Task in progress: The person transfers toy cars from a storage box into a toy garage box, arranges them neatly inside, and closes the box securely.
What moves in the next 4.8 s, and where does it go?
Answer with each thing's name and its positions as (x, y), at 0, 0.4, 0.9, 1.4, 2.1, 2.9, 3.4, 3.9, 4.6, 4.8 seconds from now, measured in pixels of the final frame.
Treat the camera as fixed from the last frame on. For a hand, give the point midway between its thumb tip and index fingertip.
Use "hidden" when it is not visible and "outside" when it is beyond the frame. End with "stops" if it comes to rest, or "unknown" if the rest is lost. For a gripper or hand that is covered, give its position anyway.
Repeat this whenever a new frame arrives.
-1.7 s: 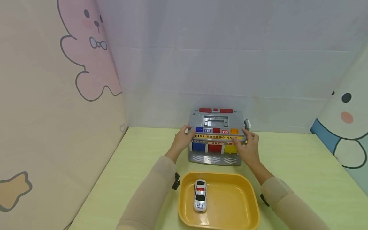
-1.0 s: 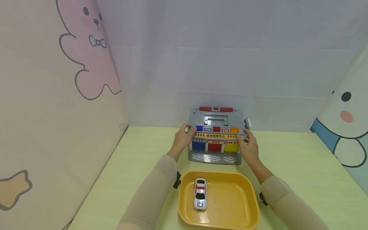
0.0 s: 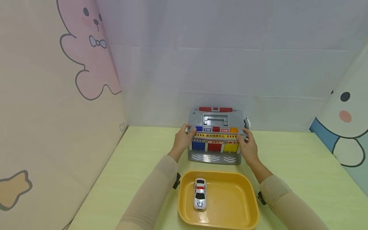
left hand: (193, 127) (193, 127) (192, 127) (192, 128) (190, 130) (188, 135) (189, 137) (188, 142) (193, 157) (195, 162)

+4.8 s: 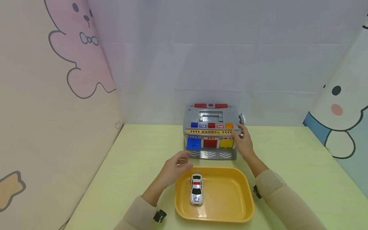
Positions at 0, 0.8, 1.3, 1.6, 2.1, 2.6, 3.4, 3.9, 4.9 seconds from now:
left hand: (191, 159) (198, 176) (199, 182) (198, 183) (197, 182) (197, 184) (200, 187) (202, 188) (203, 185)

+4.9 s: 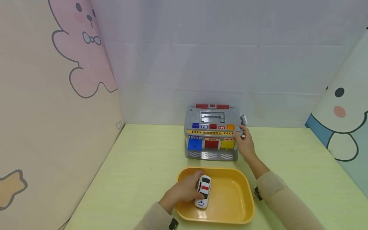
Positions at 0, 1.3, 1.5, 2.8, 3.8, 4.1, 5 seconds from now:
white toy police car: (203, 192) (200, 181) (197, 180) (191, 166) (188, 160) (187, 158) (190, 156)
left hand: (204, 186) (198, 176) (196, 174) (189, 160) (185, 155) (185, 153) (188, 151)

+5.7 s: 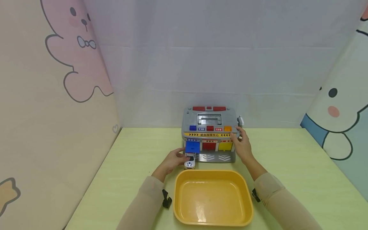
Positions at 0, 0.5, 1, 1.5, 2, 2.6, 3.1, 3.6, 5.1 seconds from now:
left hand: (187, 153) (187, 152) (186, 151) (187, 151) (187, 150) (187, 152) (187, 151) (186, 149) (184, 145)

